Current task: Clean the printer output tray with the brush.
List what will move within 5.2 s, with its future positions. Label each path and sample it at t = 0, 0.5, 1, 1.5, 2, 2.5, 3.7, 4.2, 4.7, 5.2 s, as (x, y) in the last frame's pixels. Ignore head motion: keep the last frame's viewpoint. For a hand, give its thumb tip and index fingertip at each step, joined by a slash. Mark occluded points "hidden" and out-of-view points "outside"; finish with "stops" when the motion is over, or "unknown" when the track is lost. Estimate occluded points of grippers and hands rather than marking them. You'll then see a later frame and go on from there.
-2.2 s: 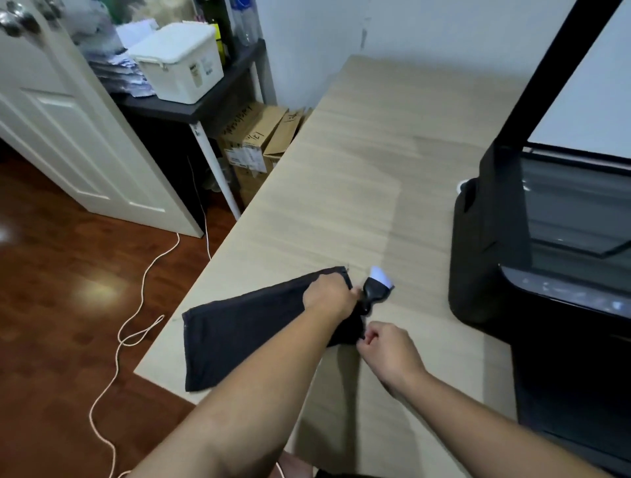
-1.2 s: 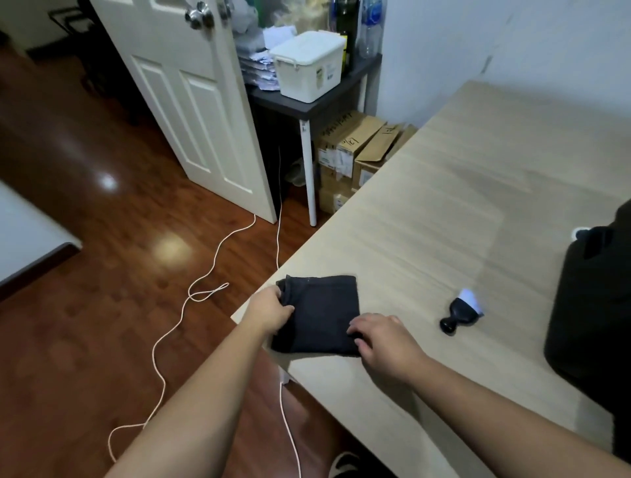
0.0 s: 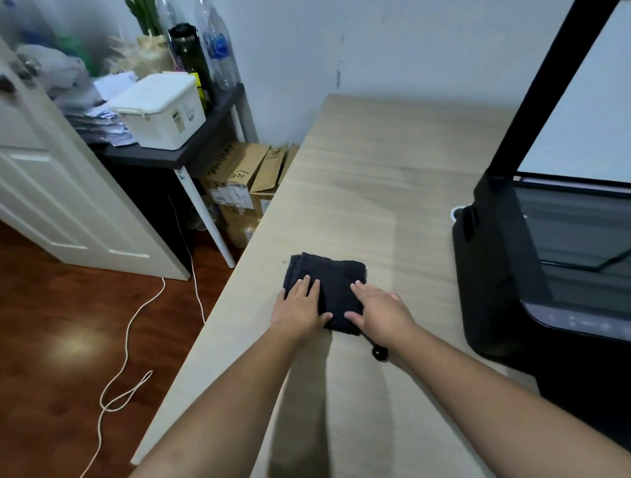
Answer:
black brush with pale blue bristles: (380, 349) (395, 337) (521, 413) outside outside outside outside outside outside outside
left hand: (331, 308)/(317, 273) (345, 376)/(334, 337) (437, 393)/(420, 357) (563, 463)/(584, 468) (568, 461)/(585, 473) (557, 466)/outside outside (575, 475)/outside (575, 473)/outside (574, 476)/outside
right hand: (345, 309)/(351, 278) (377, 358)/(381, 337) (532, 393)/(528, 408) outside outside (624, 469)/(626, 466) outside outside outside outside

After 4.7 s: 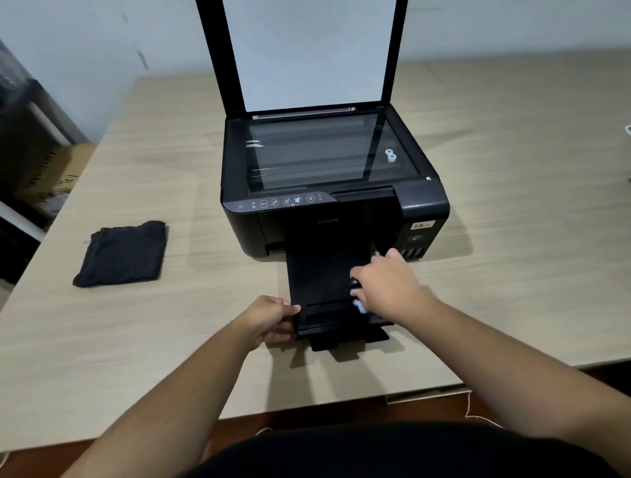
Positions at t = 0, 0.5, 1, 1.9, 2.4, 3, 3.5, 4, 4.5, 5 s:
black brush with pale blue bristles: (359, 299) (382, 320) (359, 300) (347, 309) (311, 329) (329, 317) (364, 317) (364, 300) (294, 296) (353, 244)
right hand: (349, 287)/(355, 282) (355, 297)/(360, 289) (355, 286)/(357, 279) (334, 288)/(338, 282) (301, 311)/(304, 312) (323, 296)/(326, 296) (365, 301)/(366, 305) (368, 289)/(368, 295) (297, 284)/(299, 288) (358, 238)/(361, 247)

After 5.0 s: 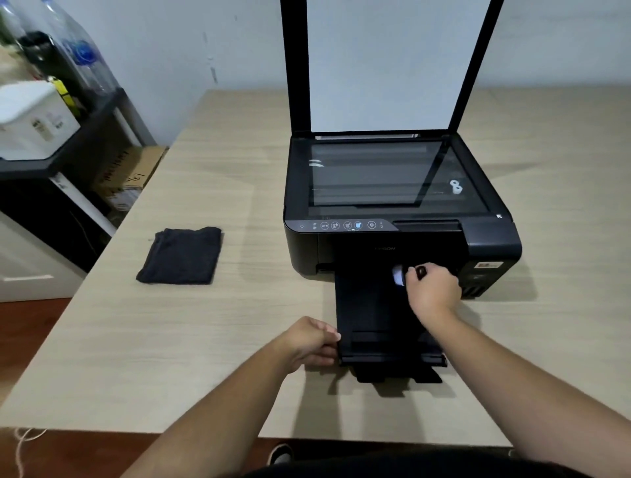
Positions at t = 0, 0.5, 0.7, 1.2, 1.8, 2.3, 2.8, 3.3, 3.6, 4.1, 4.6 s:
black brush with pale blue bristles: (407, 275) (412, 286) (363, 300) (432, 308) (390, 279) (408, 292) (472, 356) (426, 313) (439, 356) (483, 357) (339, 297)
left hand: (337, 335)/(339, 338) (337, 336)/(339, 339) (335, 337)/(340, 340) (335, 339)/(337, 340) (340, 322)/(341, 321) (340, 323)/(339, 322) (339, 323)/(338, 324) (341, 330)/(340, 328) (336, 333)/(343, 332) (338, 334)/(341, 331) (277, 315)/(274, 308)
right hand: (414, 270)/(416, 278) (417, 282)/(417, 290) (372, 293)/(372, 298) (439, 303)/(442, 313) (397, 282)/(391, 272) (418, 286)/(407, 284) (480, 349)/(474, 356) (431, 307)/(428, 311) (442, 345)/(441, 350) (482, 346)/(481, 351) (335, 300)/(332, 301)

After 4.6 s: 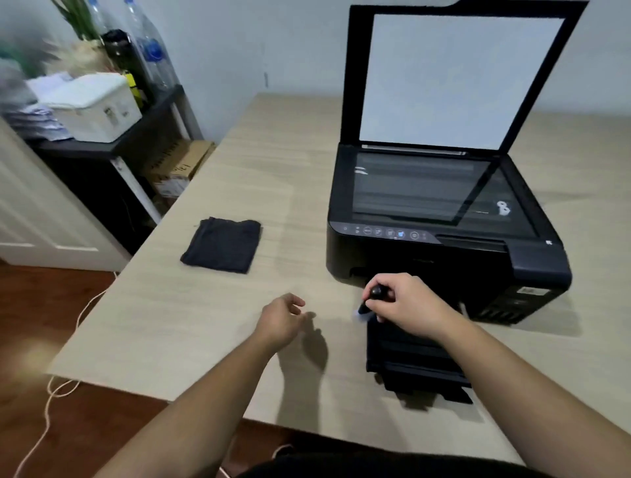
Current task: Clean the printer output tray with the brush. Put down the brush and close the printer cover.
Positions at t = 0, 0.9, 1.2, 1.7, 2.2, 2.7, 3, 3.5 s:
black brush with pale blue bristles: (370, 302) (285, 250) (287, 248) (285, 245) (285, 245) (285, 245) (285, 245) hidden
printer scanner cover: (451, 81) (451, 81) (451, 81) (451, 81) (451, 81) (427, 99) (430, 100) (423, 161)
left hand: (306, 311)/(303, 304) (228, 260)/(227, 241) (228, 260)/(226, 241) (230, 264)/(227, 247) (322, 163)/(317, 136) (395, 42)/outside (395, 19)/(386, 10) (415, 150)/(400, 145)
right hand: (368, 303)/(365, 303) (271, 260)/(273, 246) (273, 263)/(275, 252) (279, 274)/(278, 251) (392, 138)/(384, 127) (502, 47)/(522, 10) (527, 20)/outside (511, 175)/(506, 160)

